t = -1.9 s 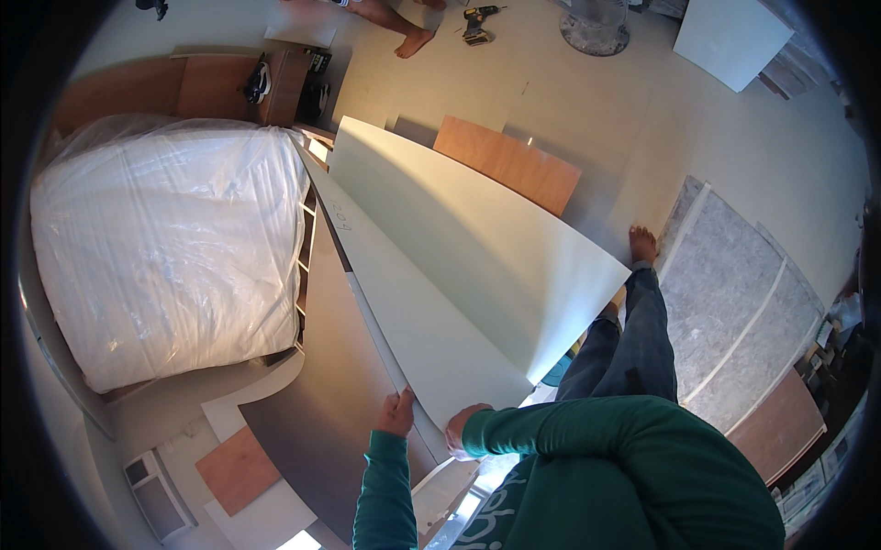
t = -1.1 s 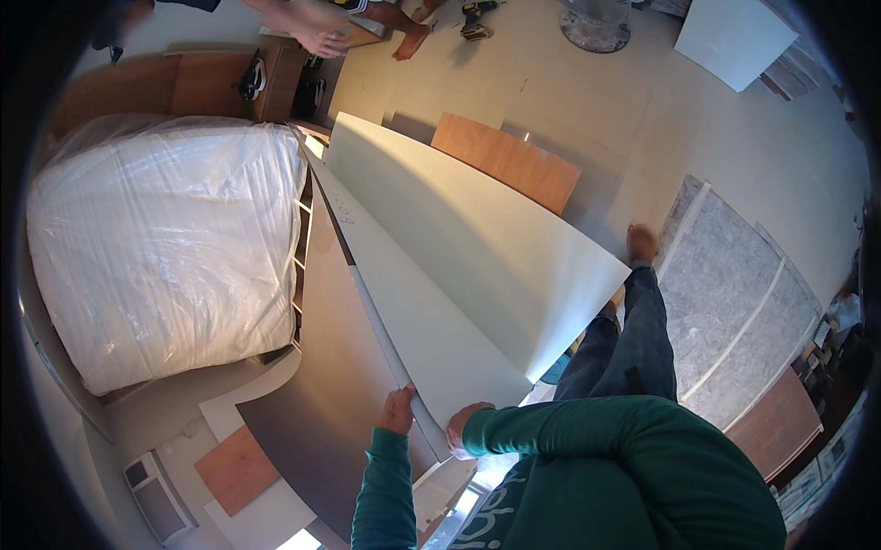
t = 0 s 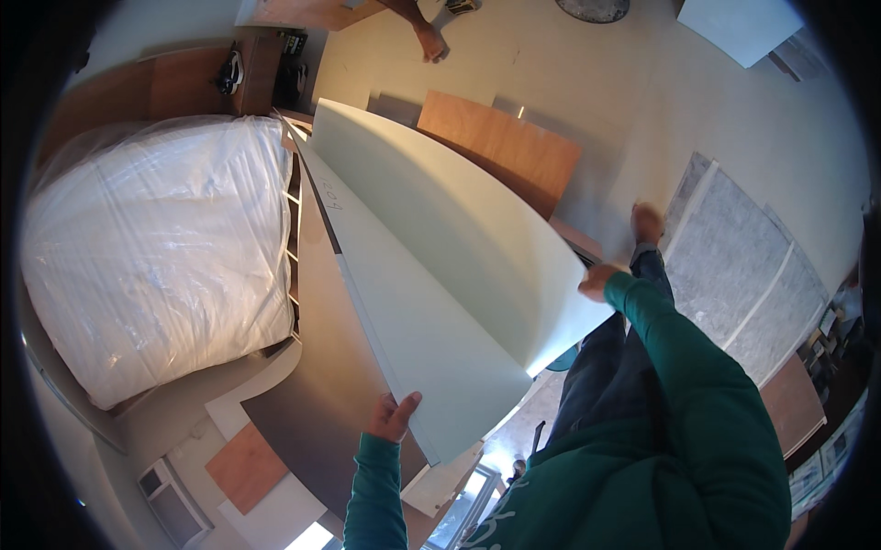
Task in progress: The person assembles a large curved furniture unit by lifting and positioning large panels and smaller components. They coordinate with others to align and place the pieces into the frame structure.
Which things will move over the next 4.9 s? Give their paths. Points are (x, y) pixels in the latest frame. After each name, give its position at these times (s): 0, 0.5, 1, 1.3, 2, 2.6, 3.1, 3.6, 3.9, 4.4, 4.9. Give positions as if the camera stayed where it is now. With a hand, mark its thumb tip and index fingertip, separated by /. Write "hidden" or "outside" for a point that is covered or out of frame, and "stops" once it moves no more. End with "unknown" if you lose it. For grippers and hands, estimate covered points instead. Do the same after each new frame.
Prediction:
bunch of large brown and white laminate sheets: (339, 364) (336, 366) (325, 397) (325, 392) (325, 420) (327, 428) (320, 448) (317, 445) (317, 436) (321, 440) (350, 433)
white laminate sheet with dark brown back: (461, 227) (416, 312) (411, 324) (427, 313) (447, 258) (402, 287) (402, 287) (402, 287) (402, 287) hidden hidden
brown laminate sheet with pale numbered back: (406, 309) (380, 318) (364, 336) (389, 334) (384, 330) (396, 325) (392, 310) (416, 303) (460, 226) stops
left hand: (413, 398)/(405, 407) (416, 398)/(415, 400) (391, 417)/(391, 405) (401, 411)/(404, 400) (431, 436)/(438, 432) (433, 432)/(441, 424) (424, 430)/(434, 421) (427, 427)/(437, 427) (435, 425)/(441, 418) (445, 418)/(444, 402) (486, 379)/(468, 362)
right hand: (584, 288)/(591, 286) (473, 429)/(469, 386) (459, 443)/(456, 399) (490, 424)/(488, 379) (621, 274)/(626, 268) (722, 250)/(721, 256) (731, 225)/(727, 230) (741, 247)/(736, 253) (739, 265)/(735, 271) (761, 259)/(759, 271) (779, 224)/(776, 228)

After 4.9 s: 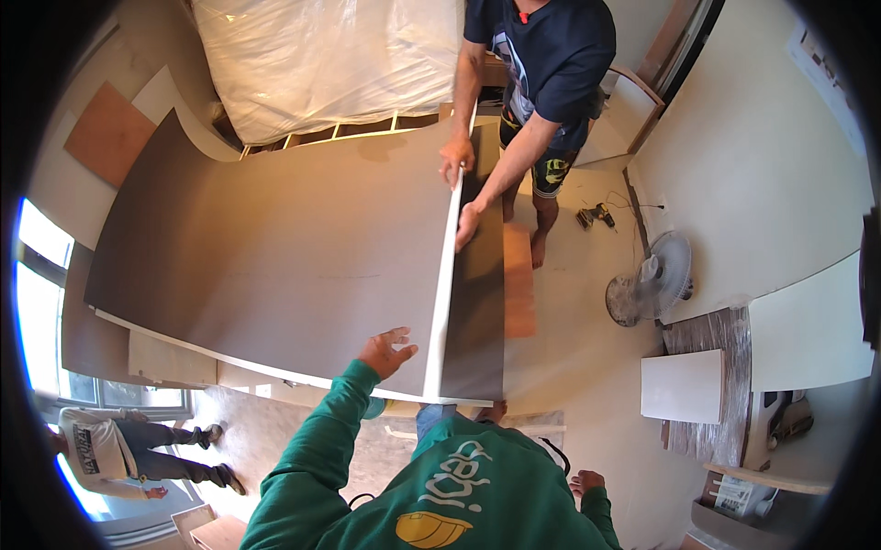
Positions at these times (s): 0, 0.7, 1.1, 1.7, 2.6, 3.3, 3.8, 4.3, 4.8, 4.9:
bunch of large brown and white laminate sheets: (296, 254) (296, 254) (284, 274) (247, 290) (242, 262) (293, 255) (314, 248) (385, 241) (465, 254) (465, 254)
left hand: (411, 350)/(403, 332) (361, 442)/(356, 437) (447, 394)/(435, 380) (376, 395)/(374, 394) (298, 370)/(284, 372) (351, 381)/(338, 365) (381, 359)/(374, 323) (419, 359)/(438, 336) (432, 341)/(428, 335) (421, 338)/(421, 331)
right hand: (580, 472)/(576, 474) (593, 444)/(591, 447) (608, 432)/(606, 434) (599, 405)/(598, 403) (593, 441)/(587, 445) (578, 442)/(580, 441) (530, 424)/(532, 424) (501, 411)/(504, 410) (429, 533)/(427, 535) (424, 530)/(420, 531)

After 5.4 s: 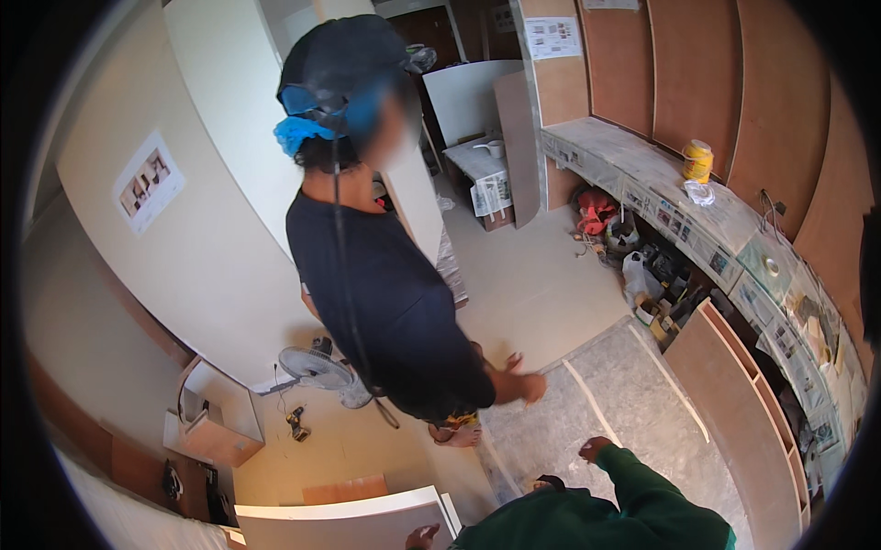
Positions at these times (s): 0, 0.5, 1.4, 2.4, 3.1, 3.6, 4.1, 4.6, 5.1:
left hand: (433, 531)/(432, 526) (449, 524)/(439, 515) (444, 537)/(436, 534) (445, 519)/(438, 519) (444, 526)/(443, 518) (451, 529)/(437, 519) (439, 506)/(419, 505) (303, 468)/(289, 481) (474, 530)/(430, 535)
right hand: (580, 455)/(585, 456) (641, 490)/(642, 493) (594, 464)/(596, 469) (614, 503)/(615, 509) (612, 495)/(611, 500) (611, 490)/(612, 495) (619, 473)/(619, 476) (479, 431)/(493, 440) (383, 531)/outside

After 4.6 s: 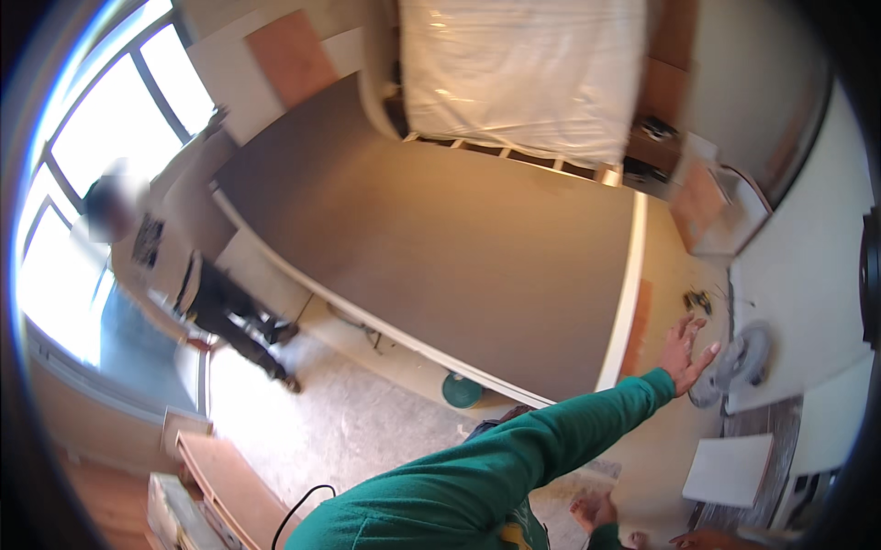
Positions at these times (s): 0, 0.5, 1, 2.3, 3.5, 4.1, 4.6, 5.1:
left hand: (718, 357)/(709, 325) (564, 471)/(595, 440) (396, 412)/(392, 407) (357, 429)/(336, 409) (255, 320)/(245, 311) (237, 261)/(228, 256) stops
right hand: (607, 493)/(589, 495) (622, 391)/(573, 371) (519, 476)/(524, 482) (534, 477)/(525, 482) (396, 328)/(397, 330) (388, 353)/(386, 361) (329, 277)/(332, 280) (283, 240)/(291, 240)

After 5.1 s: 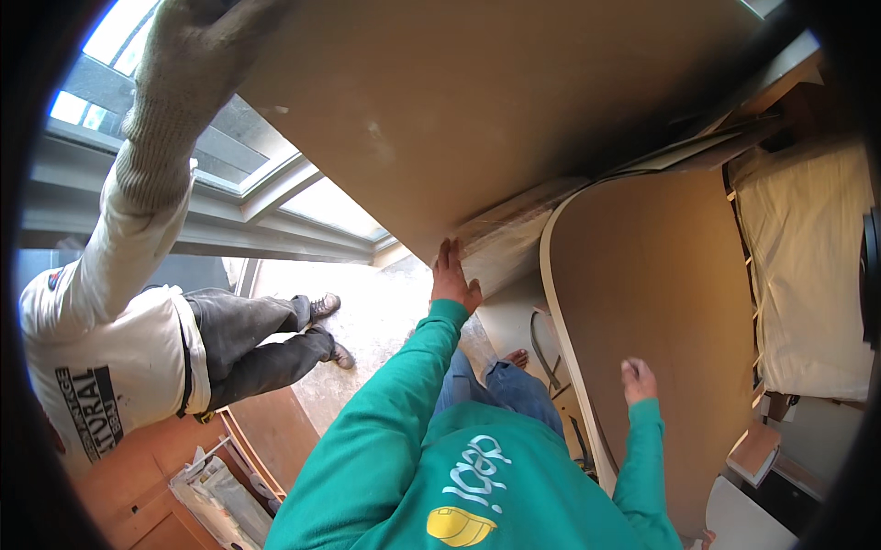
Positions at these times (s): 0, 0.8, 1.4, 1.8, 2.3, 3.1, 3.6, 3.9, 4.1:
left hand: (473, 280)/(454, 239) (429, 257)/(443, 236) (435, 240)/(429, 211) (422, 217)/(428, 193) (431, 223)/(441, 195) (440, 229)/(463, 201) (547, 288)/(546, 264) (571, 329)/(568, 306) (695, 446)/(715, 421)
right hand: (623, 366)/(627, 362) (465, 277)/(456, 274) (450, 259)/(450, 259) (461, 296)/(458, 292) (485, 450)/(482, 450) (450, 500)/(445, 497) (518, 498)/(502, 503) (479, 486)/(465, 490) (518, 492)/(502, 493)

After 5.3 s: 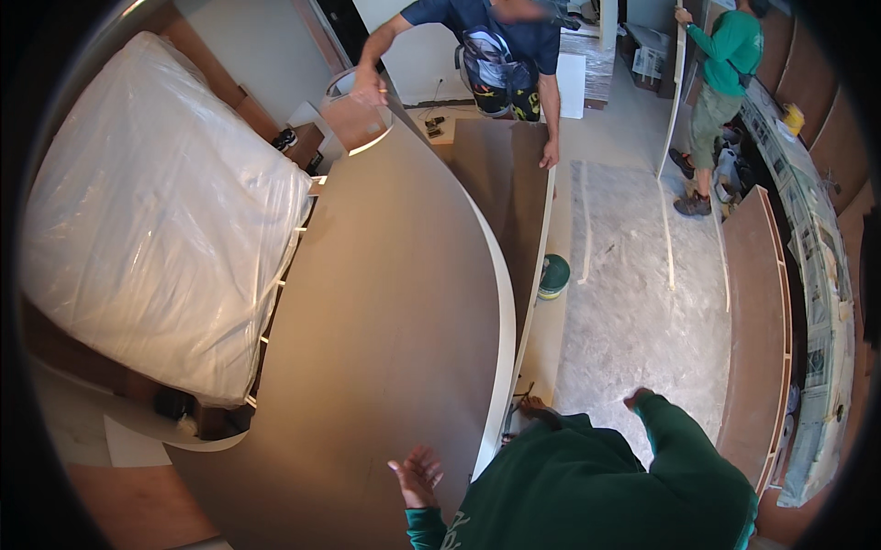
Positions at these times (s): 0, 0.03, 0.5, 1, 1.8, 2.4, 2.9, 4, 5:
left hand: (394, 464)/(423, 451) (403, 465)/(428, 459) (434, 493)/(432, 495) (474, 473)/(473, 477) (460, 484)/(461, 486) (455, 480)/(460, 485) (466, 498)/(458, 497) (466, 479)/(466, 480) (482, 443)/(472, 444)
right hand: (622, 401)/(634, 400) (626, 411)/(638, 410) (601, 401)/(609, 403) (690, 246)/(701, 241) (713, 94)/(713, 94) (687, 119)/(681, 137) (560, 272)/(568, 254) (619, 406)/(628, 407) (630, 382)/(635, 384)

